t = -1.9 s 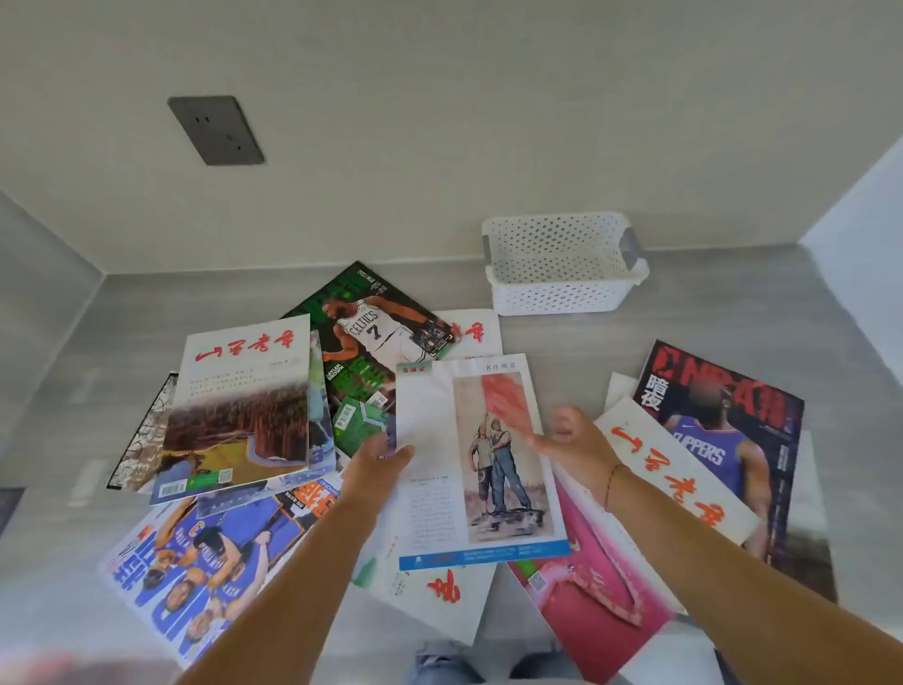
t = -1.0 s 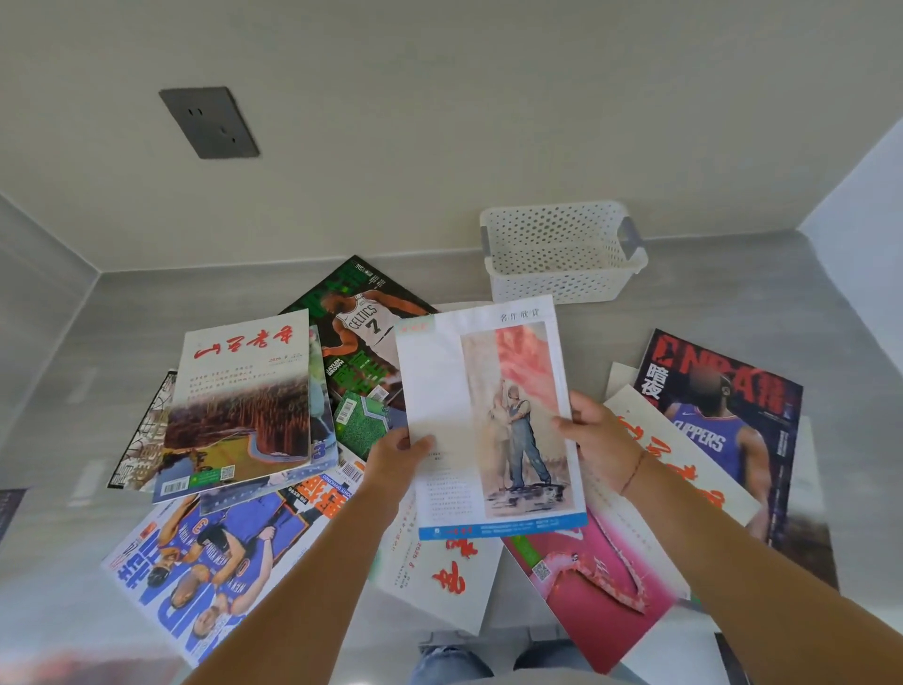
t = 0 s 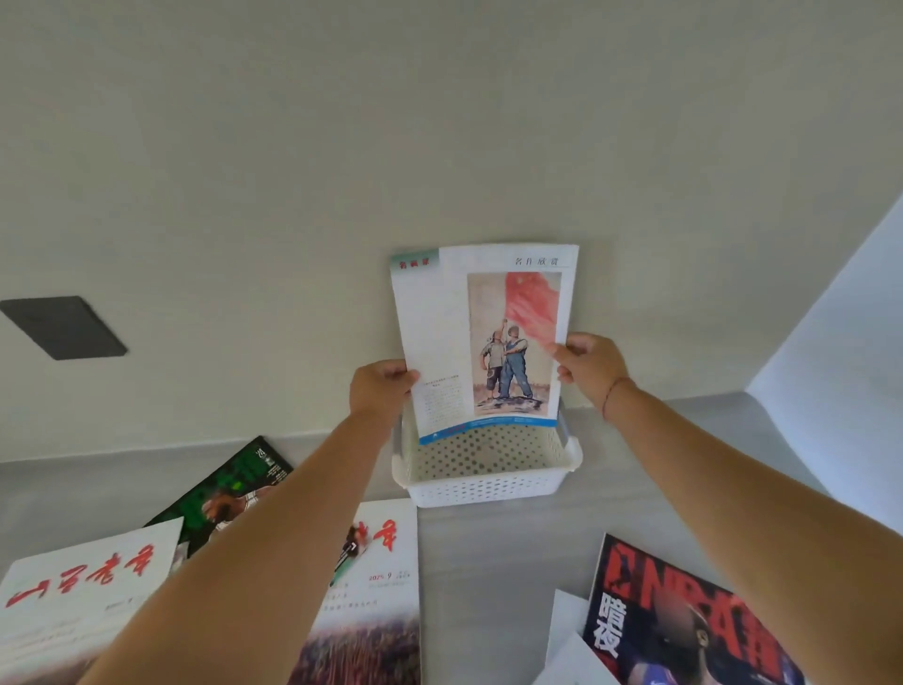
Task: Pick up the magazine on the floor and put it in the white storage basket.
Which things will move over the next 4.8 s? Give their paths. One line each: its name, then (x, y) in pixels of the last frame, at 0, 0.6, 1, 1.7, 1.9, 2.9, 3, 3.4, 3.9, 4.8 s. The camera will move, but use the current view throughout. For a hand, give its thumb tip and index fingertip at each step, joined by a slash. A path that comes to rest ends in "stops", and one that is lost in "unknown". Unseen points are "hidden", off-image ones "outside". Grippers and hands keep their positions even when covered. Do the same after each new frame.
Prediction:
white magazine with red flag illustration: (487, 343) (474, 357) (474, 357) (473, 362) (473, 362) (473, 362) (473, 362) (473, 362) (473, 362) hidden
white magazine with green landscape cover: outside outside outside outside outside outside outside outside (352, 580) (485, 348)
left hand: (415, 374)/(417, 367) (408, 377)/(409, 371) (409, 373)/(404, 372) (318, 571)/(316, 565) outside outside outside/(212, 659) (274, 639)/(275, 632) (308, 522)/(320, 521) (416, 369)/(422, 364)
right hand: (546, 342)/(558, 356) (540, 356)/(537, 362) (541, 359)/(540, 363) (457, 554)/(462, 545) (380, 681)/(389, 661) outside/(302, 681) (293, 676)/(288, 657) (301, 640)/(314, 622) (472, 541)/(525, 481) (550, 363)/(544, 361)

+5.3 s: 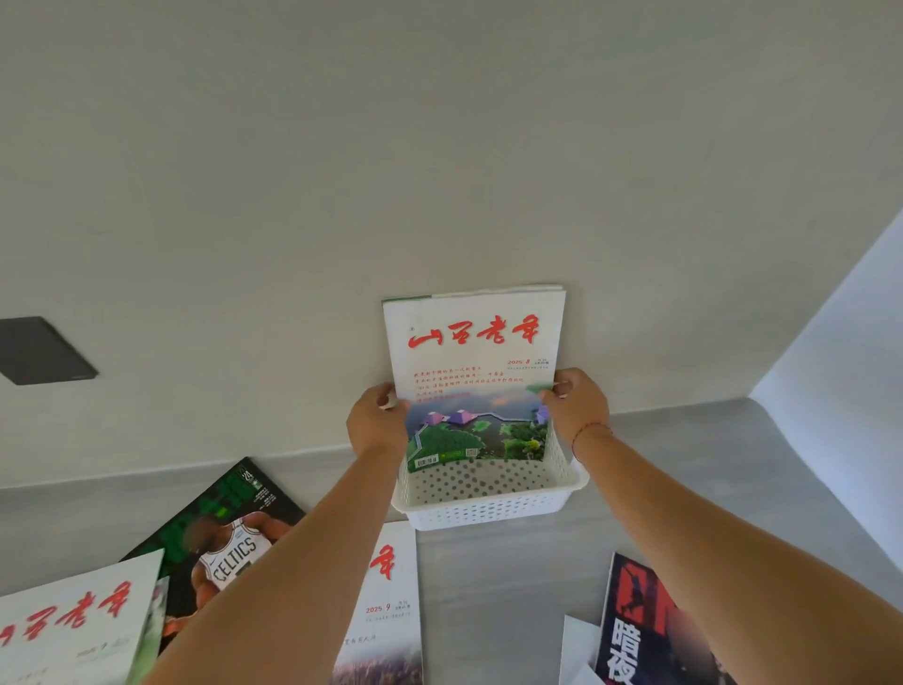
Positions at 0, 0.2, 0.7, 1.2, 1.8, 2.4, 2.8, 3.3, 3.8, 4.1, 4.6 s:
white magazine with pink landscape cover: outside outside outside outside outside (578, 650) (508, 382) (482, 373) (479, 382) stops
left hand: (401, 398)/(396, 388) (401, 398)/(404, 388) (406, 408)/(400, 397) outside/(499, 680) outside (466, 606)/(484, 599) (407, 392)/(407, 376) (404, 385)/(402, 375) (404, 383)/(385, 379) (392, 389)/(408, 387) (404, 409)/(393, 397)
right hand: (545, 388)/(545, 382) (558, 384)/(539, 381) (562, 398)/(559, 390) outside outside outside (604, 417)/(589, 419) (560, 395)/(551, 391) (560, 390)/(553, 382) (549, 392)/(533, 377) (564, 415)/(572, 411)

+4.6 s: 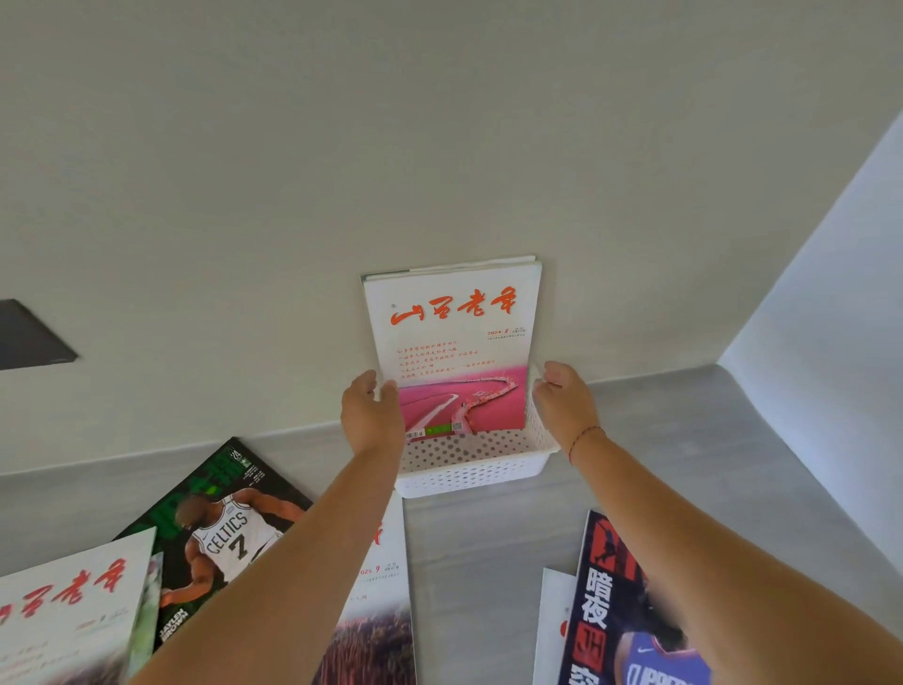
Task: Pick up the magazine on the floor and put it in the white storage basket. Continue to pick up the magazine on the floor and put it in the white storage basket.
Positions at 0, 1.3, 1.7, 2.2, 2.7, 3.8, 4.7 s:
NBA magazine with Clippers player cover: (628, 621) outside (663, 648) (526, 403) (455, 344) (451, 355) (490, 460)
left hand: (387, 382)/(376, 372) (592, 683)/(589, 683) (585, 653)/(594, 645) (441, 431)/(450, 417) (385, 369)/(386, 360) (387, 373)/(393, 369) (554, 646)/(545, 616)
right hand: (541, 383)/(548, 378) outside outside/(763, 678) (629, 421)/(618, 410) (535, 352)/(529, 349) (527, 356)/(519, 360) (725, 672)/(734, 655)

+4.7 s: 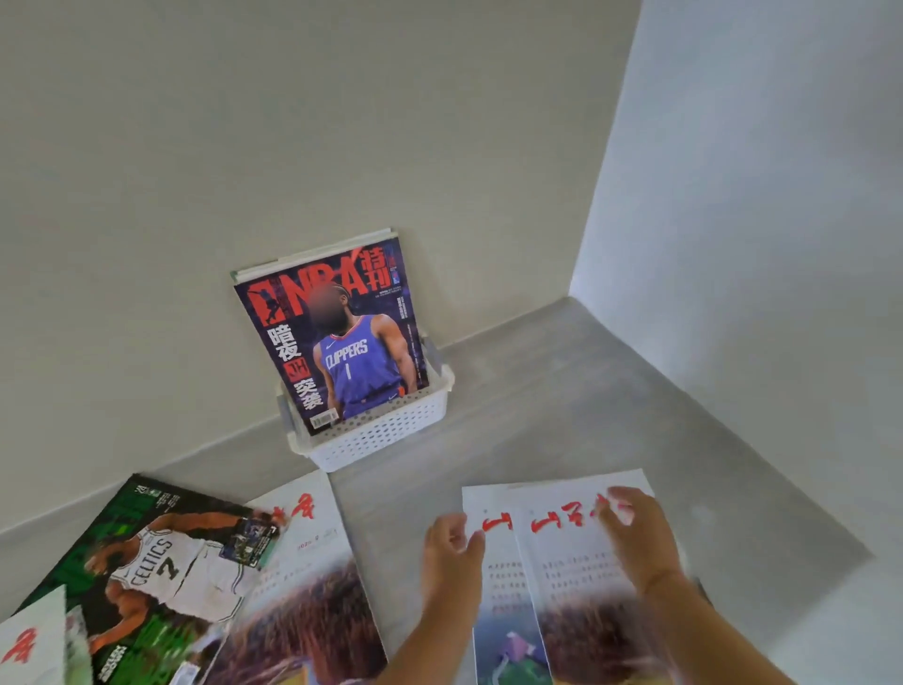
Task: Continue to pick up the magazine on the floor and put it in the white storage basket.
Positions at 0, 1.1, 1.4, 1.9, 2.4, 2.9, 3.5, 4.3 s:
white magazine with autumn forest cover: (593, 586) (581, 520) (457, 395) (344, 296) (349, 341) stops
white magazine with green landscape cover: (501, 600) (501, 600) (501, 600) (501, 600) (501, 600) (501, 600) (501, 600) (570, 620)
left hand: (476, 535)/(466, 518) (523, 511)/(528, 497) (387, 410)/(388, 400) (275, 321)/(278, 319) (288, 360)/(286, 364) (287, 356)/(290, 359) (391, 478)/(377, 464) (506, 595)/(495, 576)
right hand: (598, 506)/(604, 494) (634, 534)/(627, 520) (526, 398)/(515, 393) (412, 296)/(408, 290) (408, 333)/(410, 331) (411, 325)/(410, 330) (539, 459)/(551, 441) (638, 608)/(631, 607)

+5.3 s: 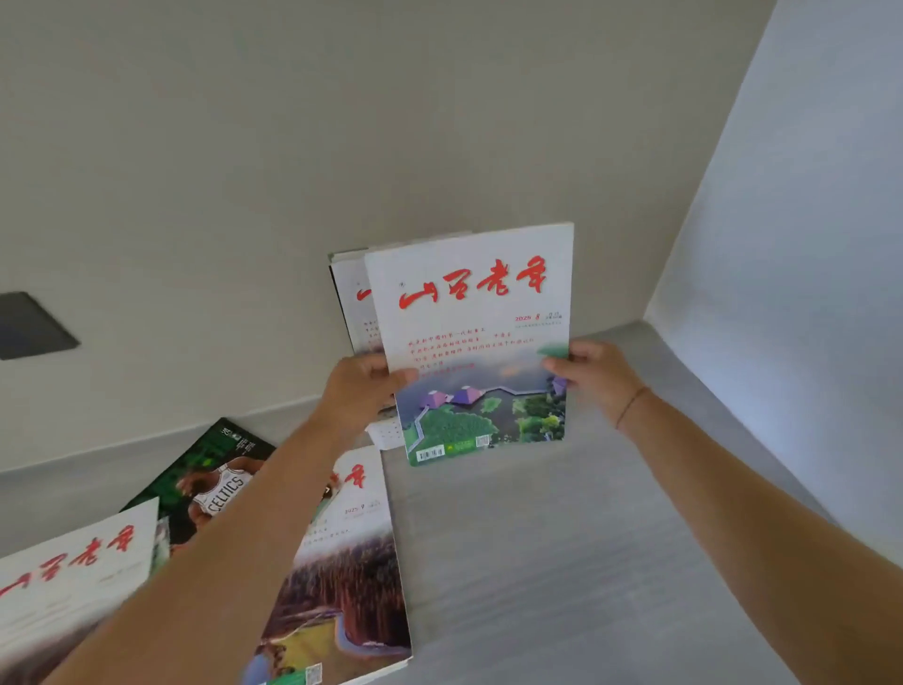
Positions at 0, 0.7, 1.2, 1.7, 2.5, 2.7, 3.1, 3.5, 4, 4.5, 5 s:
white magazine with green landscape cover: (477, 346) (423, 342) (425, 339) (424, 340) (450, 324) stops
white magazine with autumn forest cover: (71, 586) (71, 586) (71, 586) (71, 586) (71, 586) (71, 586) (110, 633) (121, 613) (253, 447) (406, 310) (436, 319)
left hand: (412, 372)/(410, 358) (362, 352)/(364, 349) (362, 344)/(354, 335) (361, 342)/(362, 336) (96, 658)/(83, 654) outside outside outside (128, 543)/(126, 532) (317, 356)/(320, 349) (366, 352)/(367, 348)
right hand: (547, 367)/(542, 357) (478, 336)/(473, 335) (481, 333)/(474, 334) (473, 341)/(471, 333) (243, 568)/(238, 557) (146, 627)/(156, 603) (106, 648)/(133, 621) (130, 646)/(136, 627) (298, 476)/(289, 477) (460, 334)/(464, 345) (487, 334)/(489, 345)

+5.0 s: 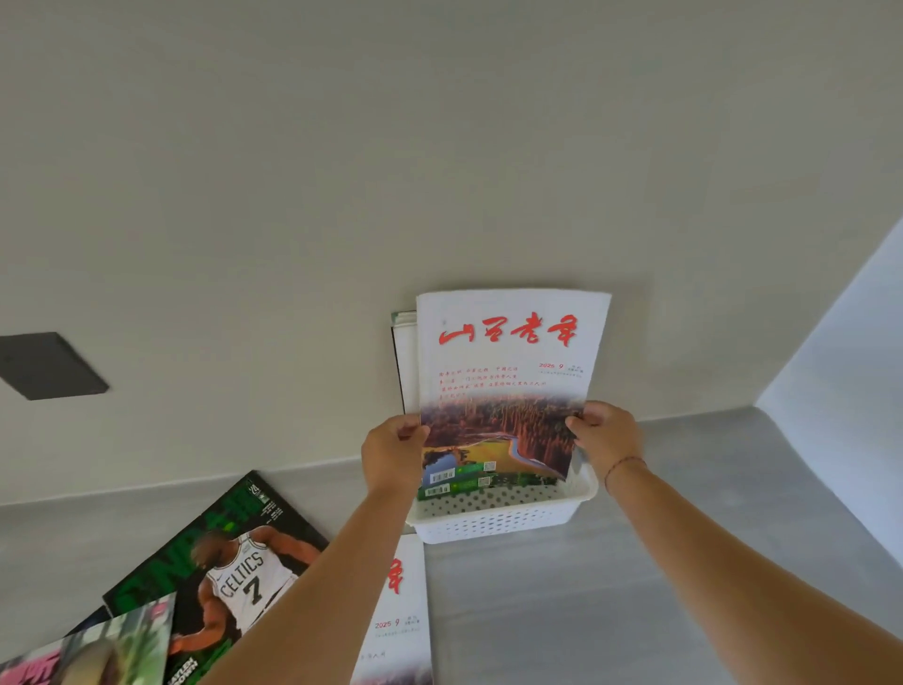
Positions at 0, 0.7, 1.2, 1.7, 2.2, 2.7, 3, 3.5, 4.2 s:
white magazine with autumn forest cover: (505, 388) (487, 406) (495, 405) stops
small magazine with woman and pink title: (99, 653) (99, 653) (99, 653) (99, 653) outside (294, 556) (441, 432) (487, 425) (475, 420)
left hand: (421, 427)/(422, 419) (414, 434)/(421, 418) (231, 607)/(226, 575) outside outside (187, 616)/(190, 606) (354, 464)/(361, 459) (425, 450)/(431, 447) (403, 444)/(410, 437)
right hand: (569, 418)/(571, 432) (542, 428)/(553, 404) (404, 556)/(410, 520) outside outside (356, 564)/(358, 565) (508, 444)/(506, 443) (549, 433)/(547, 431) (545, 429)/(545, 424)

